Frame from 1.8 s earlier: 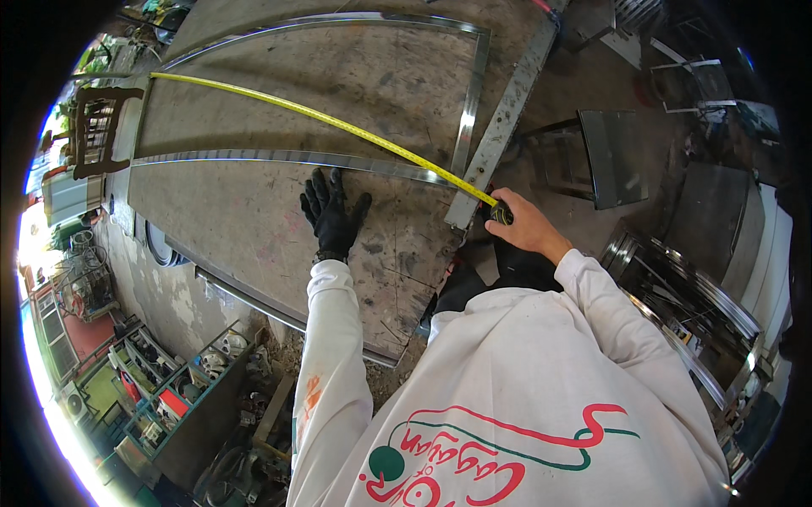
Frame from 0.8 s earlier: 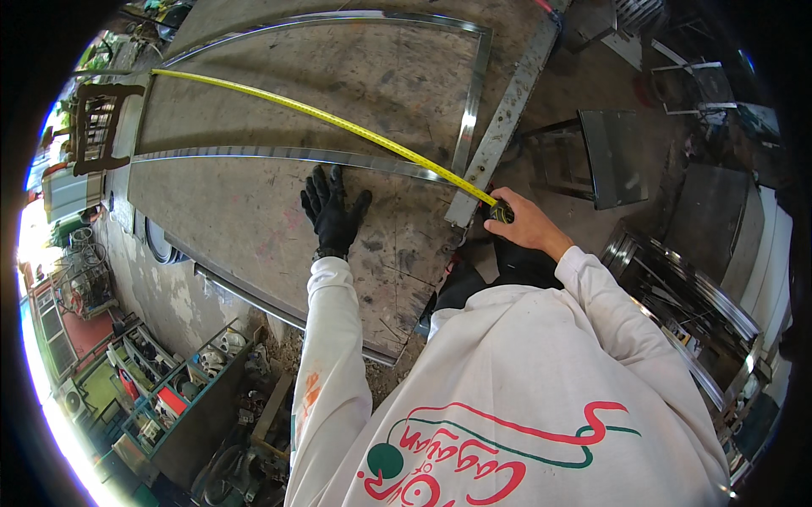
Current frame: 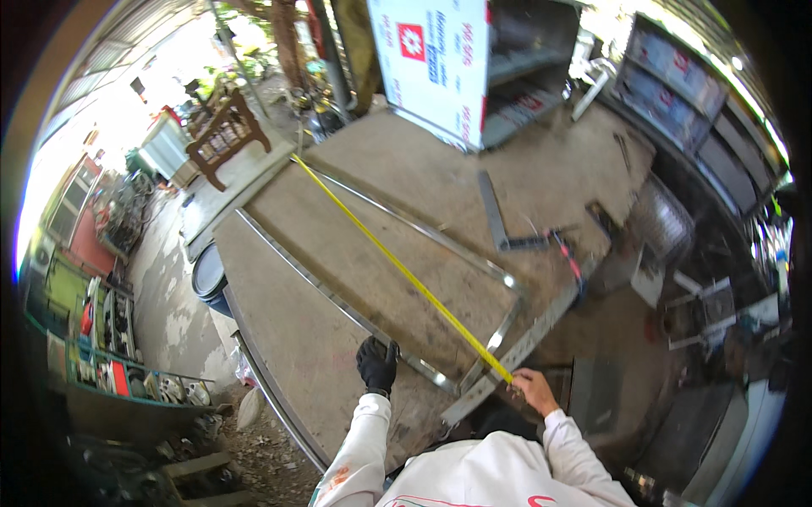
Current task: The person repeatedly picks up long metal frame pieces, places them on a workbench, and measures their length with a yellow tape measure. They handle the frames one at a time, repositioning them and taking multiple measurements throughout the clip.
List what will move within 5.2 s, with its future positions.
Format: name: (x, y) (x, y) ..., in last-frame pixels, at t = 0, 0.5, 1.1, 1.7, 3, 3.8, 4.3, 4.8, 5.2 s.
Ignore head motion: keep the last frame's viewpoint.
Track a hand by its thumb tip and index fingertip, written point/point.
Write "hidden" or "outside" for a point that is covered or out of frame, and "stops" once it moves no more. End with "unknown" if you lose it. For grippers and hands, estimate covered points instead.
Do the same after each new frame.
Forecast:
rectangular stainless steel frame: (362, 262) (349, 255) (331, 256) (263, 378) hidden hidden (182, 468) (309, 300) (353, 304)
yellow and black tape measure: (516, 383) (530, 312) hidden hidden hidden hidden (543, 296) stops
left hand: (394, 346)/(371, 336) (377, 342)/(372, 350) (327, 334)/(327, 338) outside unknown
right hand: (514, 380)/(509, 379) (520, 313)/(523, 302) (514, 290)/(524, 272) (312, 175)/(298, 207) unknown

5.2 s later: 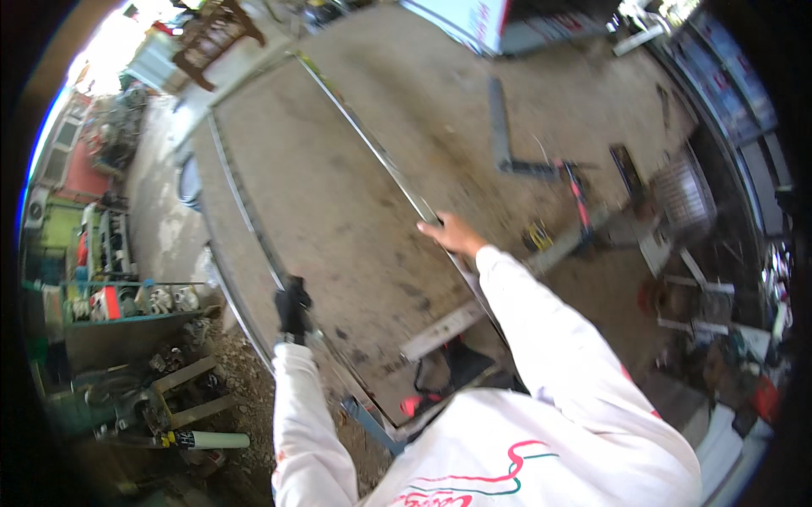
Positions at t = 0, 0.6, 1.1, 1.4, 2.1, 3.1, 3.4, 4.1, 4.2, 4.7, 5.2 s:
rectangular stainless steel frame: (327, 209) (349, 204) (347, 188) stops
yellow and black tape measure: (537, 237) (533, 236) (488, 347) (446, 383) (496, 277) (291, 108) (412, 179) (527, 304) (526, 296) (521, 303) (529, 302)
left hand: (296, 279)/(299, 286) (288, 210)/(288, 211) (360, 303)/(366, 290) (424, 378)/(428, 365) (285, 243)/(283, 237) (341, 267)/(318, 265) (329, 269)/(305, 265) (313, 259)/(287, 261) stops
right hand: (423, 225)/(437, 226) (525, 245)/(543, 217) (499, 338)/(480, 332) (440, 399)/(439, 370) (493, 271)/(488, 264) (279, 116)/(292, 107) (407, 179)/(402, 174) (525, 292)/(509, 292) (523, 296)/(513, 286) (516, 305)/(509, 293) (530, 285)/(511, 291)

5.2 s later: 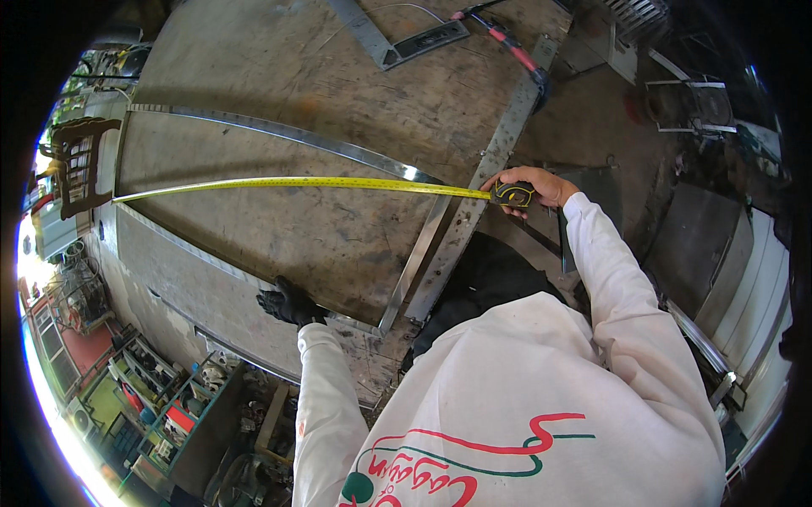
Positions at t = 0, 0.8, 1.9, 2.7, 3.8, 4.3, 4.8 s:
yellow and black tape measure: (513, 195) (506, 204) (508, 204) (510, 197) (465, 325) (472, 332) (469, 331)
left hand: (277, 276)/(260, 291) (278, 277)/(261, 290) (278, 279)/(261, 294) (287, 273)/(267, 289) (331, 260)/(298, 244) stops
right hand: (504, 176)/(486, 190) (500, 223)/(491, 186) (504, 223)/(492, 187) (505, 213)/(498, 179) (456, 327)/(447, 298) (466, 333)/(458, 304) (461, 334)/(452, 305)

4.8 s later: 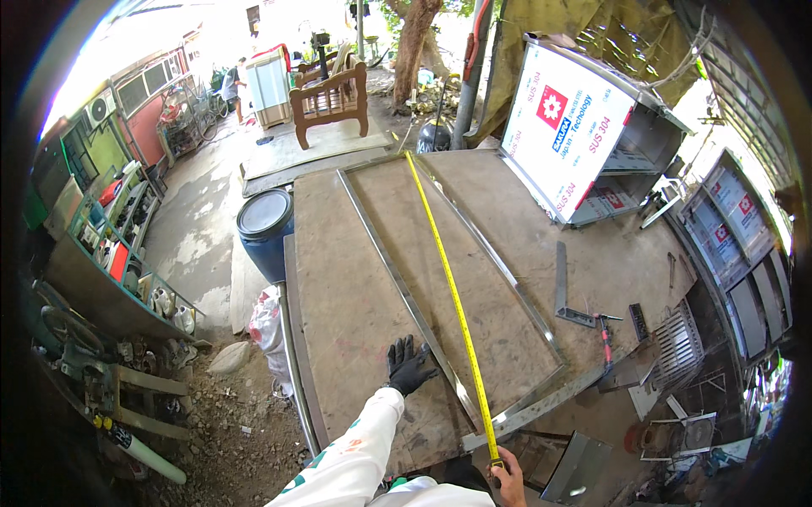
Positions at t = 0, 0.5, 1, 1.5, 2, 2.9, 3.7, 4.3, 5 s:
yellow and black tape measure: (497, 470) (495, 470) (496, 471) (486, 459) (485, 460) (525, 448) hidden hidden hidden
left hand: (438, 372)/(424, 344) (437, 373)/(424, 344) (435, 372)/(423, 342) (429, 368)/(418, 337) (428, 367)/(417, 335) (422, 363)/(410, 341) (431, 374)/(411, 364) (441, 374)/(414, 363) (429, 363)/(414, 362)
right hand: (493, 468)/(498, 449) (493, 467)/(497, 448) (491, 469)/(495, 451) (476, 463)/(490, 450) (474, 464)/(489, 451) (523, 436)/(519, 439) (546, 371)/(541, 368) (549, 383)/(558, 375) (546, 362)/(558, 353)

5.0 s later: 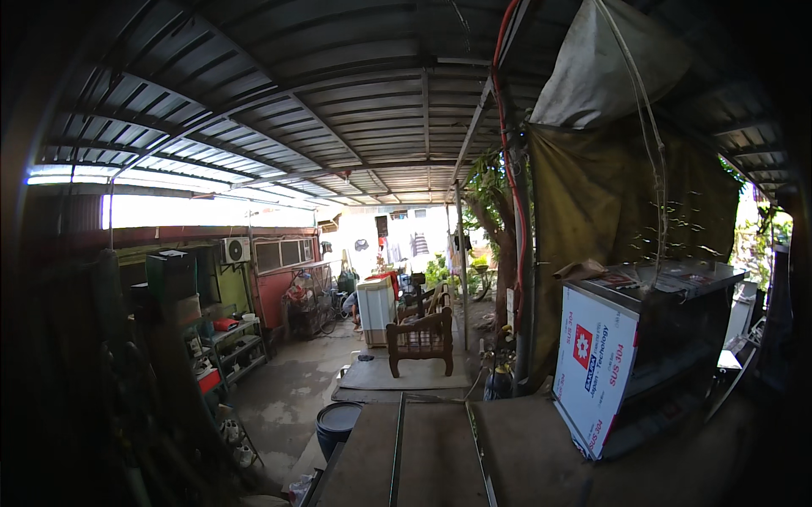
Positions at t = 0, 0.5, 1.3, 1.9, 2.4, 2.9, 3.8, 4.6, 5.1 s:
rectangular stainless steel frame: (440, 475) (436, 477) (412, 471) hidden hidden hidden hidden hidden hidden

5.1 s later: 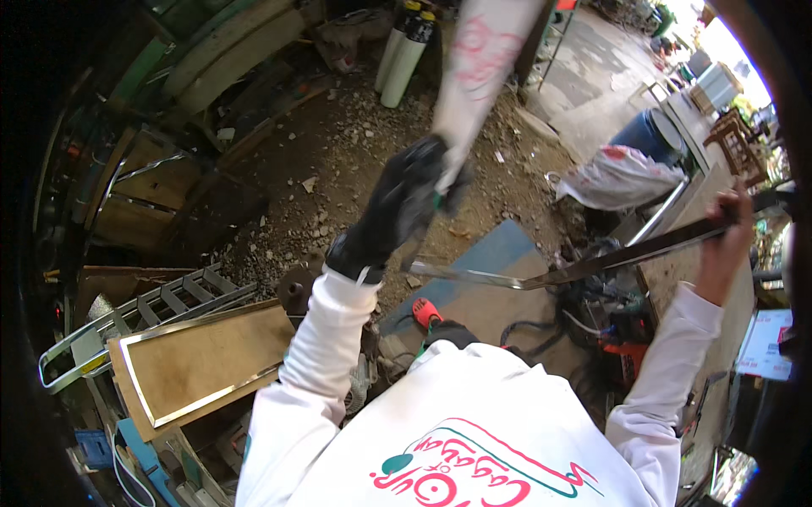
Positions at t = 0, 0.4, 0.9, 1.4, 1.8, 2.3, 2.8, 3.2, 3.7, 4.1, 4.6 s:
rectangular stainless steel frame: (571, 190) (712, 306) (729, 325) (725, 297) (702, 305) (706, 298) (709, 296) (710, 303) stops
yellow and black tape measure: hidden hidden hidden (693, 397) (693, 397) (689, 396) (685, 394) (687, 391) (677, 366) (666, 365) (658, 407)
left hand: (429, 158)/(458, 168) (775, 302)/(761, 313) (689, 293)/(684, 293) (712, 274)/(705, 280) (684, 288)/(680, 293) (690, 274)/(688, 277) (689, 267)/(687, 264) (677, 336)/(675, 332) (675, 362)/(673, 365) (670, 351)/(667, 354) (729, 232)/(729, 245)

